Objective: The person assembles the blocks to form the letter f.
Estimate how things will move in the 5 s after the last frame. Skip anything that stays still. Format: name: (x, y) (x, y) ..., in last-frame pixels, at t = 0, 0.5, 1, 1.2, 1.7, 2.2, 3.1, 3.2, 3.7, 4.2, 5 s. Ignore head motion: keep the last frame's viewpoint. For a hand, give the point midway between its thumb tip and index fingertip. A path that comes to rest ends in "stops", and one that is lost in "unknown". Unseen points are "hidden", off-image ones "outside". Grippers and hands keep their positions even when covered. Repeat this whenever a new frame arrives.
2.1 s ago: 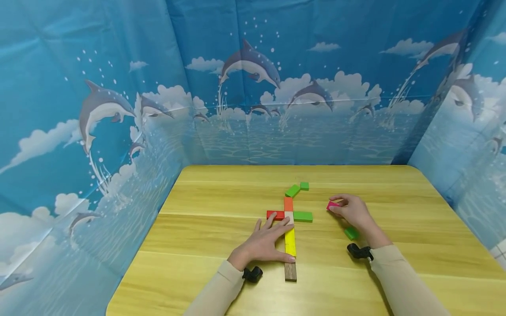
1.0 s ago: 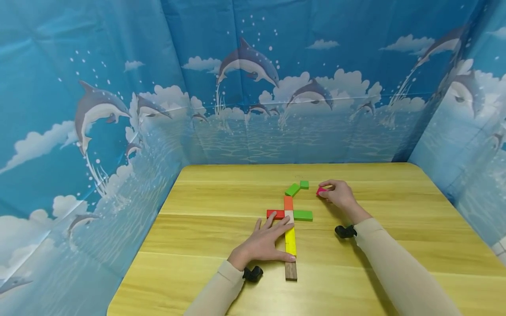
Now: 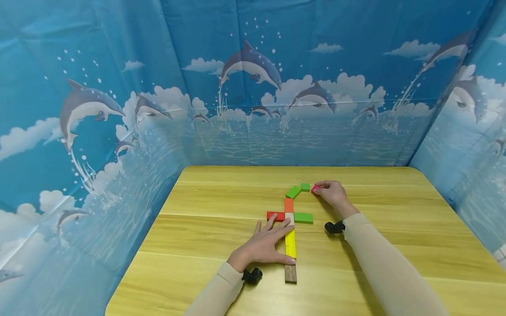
right hand: (322, 187) (322, 188) (322, 187) (322, 187) (324, 184) (330, 186) (345, 193) (347, 195) (356, 214) (356, 230) (356, 238)

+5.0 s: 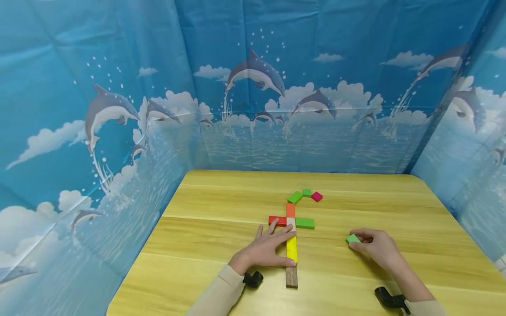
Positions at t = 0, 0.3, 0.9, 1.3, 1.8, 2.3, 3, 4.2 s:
green rectangular block: (353, 241) (351, 242) (350, 242) (348, 240) (341, 234) (335, 225) (331, 212) (322, 204)
right hand: (357, 239) (355, 240) (354, 242) (353, 238) (347, 232) (342, 222) (338, 210) (329, 203)

